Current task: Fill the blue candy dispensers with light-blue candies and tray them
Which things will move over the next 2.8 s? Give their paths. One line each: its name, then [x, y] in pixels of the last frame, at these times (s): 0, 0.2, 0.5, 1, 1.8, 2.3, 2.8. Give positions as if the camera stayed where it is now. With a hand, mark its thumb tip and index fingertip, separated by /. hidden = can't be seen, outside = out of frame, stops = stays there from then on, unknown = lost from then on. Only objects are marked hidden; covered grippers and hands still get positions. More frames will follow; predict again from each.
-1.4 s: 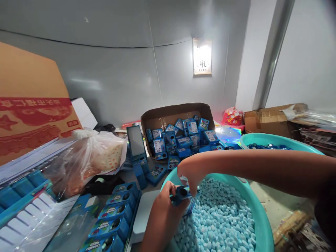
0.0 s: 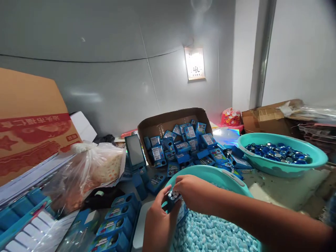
blue candy dispenser: [173, 203] [175, 203] [175, 203] [176, 206] [176, 205] [181, 201] [180, 199]
left hand: [181, 199]/[171, 186] [181, 198]/[172, 188] [182, 199]/[171, 190] [181, 201]/[174, 194] [179, 199]/[170, 193] [177, 202]/[168, 203] [179, 204]/[173, 206]
right hand: [184, 197]/[180, 201] [181, 189]/[176, 194] [179, 189]/[173, 191] [177, 194]/[172, 192] [178, 193]/[170, 189] outside unknown

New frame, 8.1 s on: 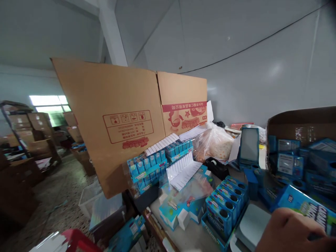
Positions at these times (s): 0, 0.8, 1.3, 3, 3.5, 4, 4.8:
blue candy dispenser: hidden [300, 210] [263, 190] [260, 210] [299, 222] [301, 223] [272, 199]

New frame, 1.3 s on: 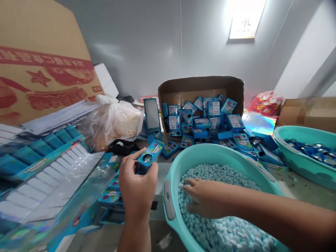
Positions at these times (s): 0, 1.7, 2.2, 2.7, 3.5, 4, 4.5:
blue candy dispenser: [150, 156] [153, 172] [171, 165] [172, 165] [157, 160] [158, 170] [158, 170]
left hand: [151, 160]/[144, 150] [151, 175]/[150, 165] [168, 174]/[180, 158] [172, 172]/[181, 157] [161, 164]/[155, 153] [146, 157]/[136, 148] [114, 159]/[97, 155]
right hand: [186, 209]/[182, 191] [201, 209]/[194, 196] [195, 174]/[186, 170] [197, 168]/[186, 165] unknown

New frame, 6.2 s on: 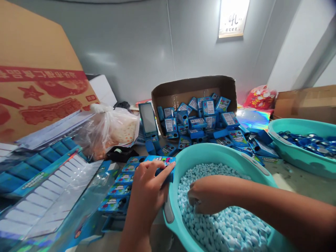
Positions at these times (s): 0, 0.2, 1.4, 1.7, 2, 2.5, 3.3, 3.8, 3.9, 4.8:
blue candy dispenser: [162, 167] [165, 169] [154, 176] [154, 176] [153, 176] [161, 163] [163, 161] [164, 164] [155, 160] [169, 164]
left hand: [164, 177]/[176, 163] [161, 177]/[170, 161] [136, 164]/[131, 161] [146, 168]/[138, 161] [154, 180]/[146, 165] [162, 174]/[165, 159] [172, 176]/[180, 162] [166, 176]/[174, 163] [161, 175]/[169, 162] [169, 175]/[177, 162]
right hand: [200, 212]/[198, 210] [196, 212]/[194, 205] [209, 224]/[202, 220] [209, 222]/[204, 221] [210, 218]/[202, 219] [209, 220]/[201, 219] [210, 220]/[202, 223] stops

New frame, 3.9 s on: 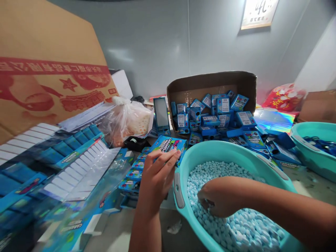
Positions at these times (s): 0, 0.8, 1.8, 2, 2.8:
blue candy dispenser: [169, 149] [182, 154] [180, 155] [167, 153] [164, 162]
left hand: [173, 164]/[182, 152] [181, 165]/[189, 153] [175, 162]/[179, 149] [168, 157]/[162, 147] [151, 152]/[141, 145]
right hand: [219, 212]/[209, 213] [217, 213]/[209, 213] [214, 216]/[206, 211] [213, 218]/[207, 210] [211, 217]/[198, 201]

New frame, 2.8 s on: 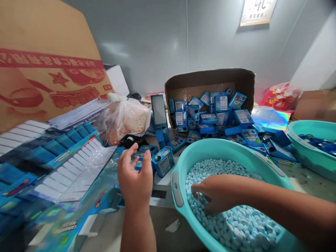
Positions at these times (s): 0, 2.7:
blue candy dispenser: [163, 161] [118, 199]
left hand: [149, 151]/[139, 143] [131, 185]/[118, 207]
right hand: [211, 214]/[197, 199] [211, 214]/[203, 208]

